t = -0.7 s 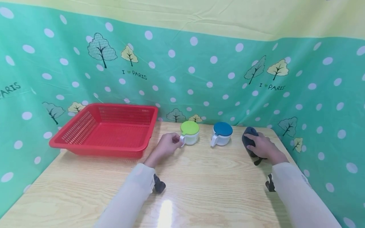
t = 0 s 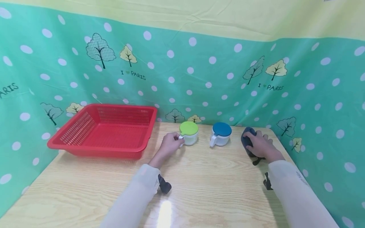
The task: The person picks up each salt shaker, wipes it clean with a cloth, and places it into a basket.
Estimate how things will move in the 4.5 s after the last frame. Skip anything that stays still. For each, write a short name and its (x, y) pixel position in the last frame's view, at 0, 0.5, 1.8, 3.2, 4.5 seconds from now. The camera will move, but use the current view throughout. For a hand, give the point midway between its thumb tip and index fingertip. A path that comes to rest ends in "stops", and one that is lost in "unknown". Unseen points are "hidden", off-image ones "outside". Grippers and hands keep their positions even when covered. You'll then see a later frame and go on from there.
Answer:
dark blue cloth: (250, 141) (250, 141) (246, 127) (206, 122) (203, 123)
left hand: (181, 142) (180, 139) (177, 134) stops
right hand: (245, 141) (245, 141) (245, 130) (203, 134) (202, 135)

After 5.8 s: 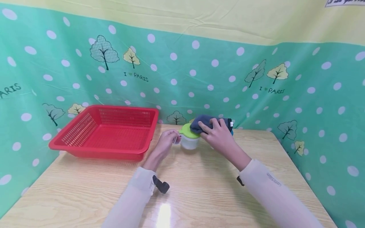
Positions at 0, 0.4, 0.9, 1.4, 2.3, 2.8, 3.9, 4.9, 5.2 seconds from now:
salt shaker with green lid: (189, 136) (188, 137) (190, 139) (189, 137) (188, 140) (191, 136) (186, 130) stops
dark blue cloth: (206, 124) (205, 127) (200, 121) (206, 122) (196, 122) (204, 119) (203, 133) stops
left hand: (176, 137) (175, 137) (177, 137) (175, 137) (176, 136) (175, 135) (170, 130) stops
right hand: (204, 136) (200, 142) (196, 134) (204, 135) (193, 135) (203, 129) (203, 141) (203, 135) (203, 138)

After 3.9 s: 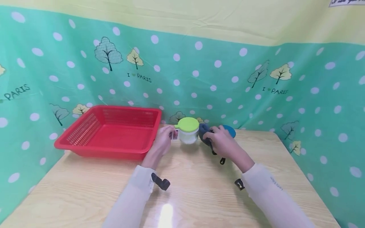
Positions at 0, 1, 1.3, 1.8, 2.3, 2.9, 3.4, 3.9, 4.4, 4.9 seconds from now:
dark blue cloth: (205, 134) (206, 129) (205, 131) (200, 137) (203, 133) (202, 134) (192, 141) (191, 142) (189, 146) (187, 142)
right hand: (206, 141) (206, 135) (206, 138) (201, 145) (204, 139) (202, 141) (194, 150) (192, 147) (190, 151) (190, 147)

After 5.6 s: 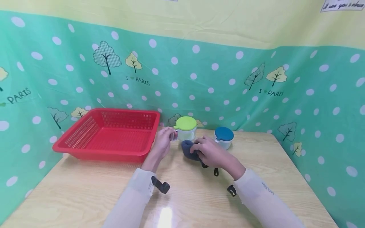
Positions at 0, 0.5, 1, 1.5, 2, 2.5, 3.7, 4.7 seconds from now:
dark blue cloth: (190, 150) (193, 149) (193, 146) (196, 143) (198, 140) (190, 144) (200, 136) (205, 126)
right hand: (193, 154) (196, 155) (195, 150) (197, 146) (198, 144) (192, 148) (200, 139) (204, 124)

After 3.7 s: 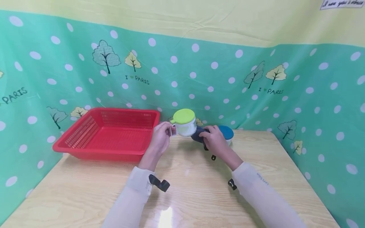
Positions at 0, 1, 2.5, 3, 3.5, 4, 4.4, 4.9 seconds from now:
salt shaker with green lid: (185, 122) (191, 131) (191, 130) (187, 127) (185, 127) (186, 126) stops
dark blue cloth: (200, 135) (205, 125) (210, 130) (211, 127) (209, 135) (204, 141) (197, 145) (198, 146)
right hand: (200, 137) (203, 122) (209, 127) (213, 127) (211, 136) (207, 142) (200, 145) (202, 145)

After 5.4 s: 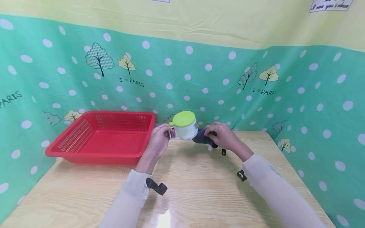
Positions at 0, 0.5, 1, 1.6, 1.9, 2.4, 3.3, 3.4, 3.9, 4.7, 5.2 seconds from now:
salt shaker with green lid: (185, 125) (181, 124) (182, 128) (185, 131) (184, 132) (187, 134) (185, 134) (185, 135) (185, 136) (185, 137) (183, 139)
dark blue cloth: (202, 137) (195, 145) (206, 133) (203, 117) (205, 119) (202, 118) (199, 122) (197, 121) (195, 121) (192, 120) (192, 127)
left hand: (168, 128) (166, 128) (168, 131) (171, 134) stops
right hand: (204, 137) (198, 146) (211, 135) (202, 125) (203, 129) (200, 129) (198, 134) (196, 131) (194, 133) (190, 132) (192, 140)

